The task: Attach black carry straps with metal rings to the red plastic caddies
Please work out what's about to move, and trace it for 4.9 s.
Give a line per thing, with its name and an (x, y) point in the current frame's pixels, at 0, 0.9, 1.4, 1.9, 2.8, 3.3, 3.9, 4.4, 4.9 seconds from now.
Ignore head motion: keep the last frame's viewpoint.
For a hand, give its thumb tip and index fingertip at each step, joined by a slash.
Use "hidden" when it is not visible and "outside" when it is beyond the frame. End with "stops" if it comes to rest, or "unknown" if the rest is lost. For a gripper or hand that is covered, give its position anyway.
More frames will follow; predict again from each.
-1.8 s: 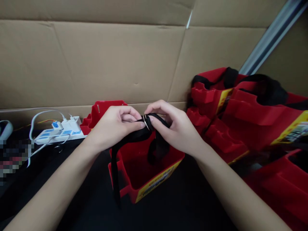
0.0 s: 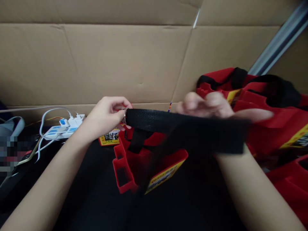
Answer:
red plastic caddy with yellow label: (149, 162) (149, 162) (149, 162) (149, 162) (148, 161) (157, 166) (146, 161) (142, 164) (137, 156)
black carry strap with metal rings: (171, 126) (152, 139) (159, 138) (168, 119) (160, 128) (162, 128) (166, 128) (151, 132) (182, 135)
left hand: (128, 113)/(132, 113) (137, 126)/(143, 126) (141, 122)/(135, 124) (111, 110)/(113, 102) (137, 118)/(134, 112) (140, 127)/(139, 134) (135, 125)/(130, 132) (134, 125)/(130, 130) (130, 124)/(127, 129)
right hand: (251, 93)/(208, 108) (153, 120)/(143, 117) (151, 125)/(139, 125) (204, 129)/(194, 132) (140, 144)/(138, 138) unknown

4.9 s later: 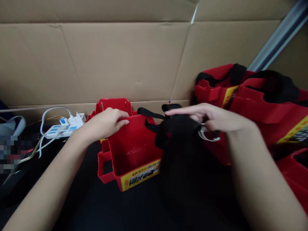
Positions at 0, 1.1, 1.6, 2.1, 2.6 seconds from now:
red plastic caddy with yellow label: (135, 153) (134, 155) (134, 157) (134, 162) (135, 163)
black carry strap with metal rings: (178, 132) (174, 112) (143, 153) (151, 160) (167, 154)
left hand: (128, 121)/(125, 126) (129, 121)/(124, 128) (130, 122)/(124, 128) (133, 127)/(125, 132) (134, 127)/(125, 133)
right hand: (187, 112)/(170, 115) (195, 88)/(197, 101) (153, 128)/(144, 129) (165, 125)/(162, 122) (165, 128)/(166, 128)

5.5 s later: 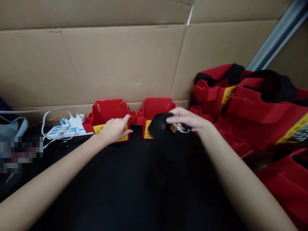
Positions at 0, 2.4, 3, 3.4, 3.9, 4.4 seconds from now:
black carry strap with metal rings: (165, 132) (87, 159) stops
red plastic caddy with yellow label: (269, 116) (262, 113) (228, 123) (193, 134) (136, 149) (129, 164)
black carry strap with metal rings: (276, 85) (276, 85) (233, 93) (175, 103) (130, 131) (127, 136)
right hand: (163, 125)/(167, 129) (253, 110)/(270, 100) unknown

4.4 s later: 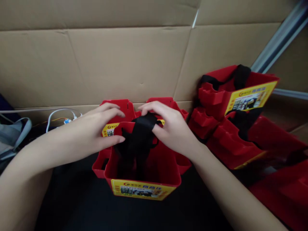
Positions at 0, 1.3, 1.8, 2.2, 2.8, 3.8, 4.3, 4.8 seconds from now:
red plastic caddy with yellow label: (142, 164) (134, 160) (136, 161) (136, 161) (130, 166) (135, 166) (133, 166) (145, 165)
black carry strap with metal rings: (141, 136) (155, 138) (163, 139) (155, 143) (159, 152) (141, 160) (144, 178) hidden
left hand: (123, 138)/(128, 121) (122, 135)/(126, 136) (146, 130)/(145, 120) (147, 147)/(148, 146) (128, 183)/(125, 186) (121, 133)/(125, 120) (124, 133)/(116, 140) (131, 133)/(123, 139)
right hand: (152, 122)/(142, 118) (161, 121)/(158, 118) (157, 127)/(154, 127) (187, 134)/(175, 123) (160, 121)/(151, 117) (156, 120)/(152, 116) (155, 198)/(161, 192) unknown

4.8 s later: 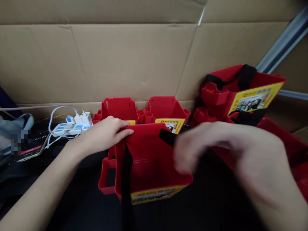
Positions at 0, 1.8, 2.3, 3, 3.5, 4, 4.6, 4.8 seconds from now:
red plastic caddy with yellow label: (147, 164) (153, 166) (153, 166) (154, 166) (154, 169) (152, 170) (151, 171) (151, 173)
black carry strap with metal rings: hidden hidden (139, 178) (141, 122) (139, 110) (141, 122) stops
left hand: (133, 131)/(126, 137) (138, 134)/(121, 139) (136, 128)/(126, 139) (138, 127)/(140, 116) (138, 117)/(140, 103) (136, 120)/(133, 119) (139, 120)/(141, 117) (136, 118)/(137, 121)

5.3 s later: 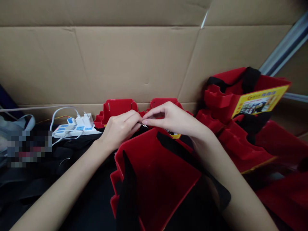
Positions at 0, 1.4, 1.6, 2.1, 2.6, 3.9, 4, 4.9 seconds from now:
red plastic caddy with yellow label: (154, 178) (154, 178) (154, 179) (153, 179) (153, 179) (152, 167) (151, 166) (143, 163)
black carry strap with metal rings: (143, 128) (144, 130) (144, 130) (140, 127) (141, 125) (158, 112) (170, 103) (144, 106)
left hand: (139, 122)/(140, 123) (141, 124)/(143, 127) (141, 125)/(143, 127) (138, 122)/(137, 124) (138, 122)/(138, 121) (137, 130)/(133, 132) (139, 128)/(133, 128) (136, 115)/(127, 107)
right hand: (145, 122)/(141, 123) (147, 124)/(140, 125) (148, 124)/(141, 126) (145, 119)/(137, 119) (154, 114)/(142, 109) (174, 102)/(164, 96) (180, 94)/(174, 85) (142, 127)/(135, 116)

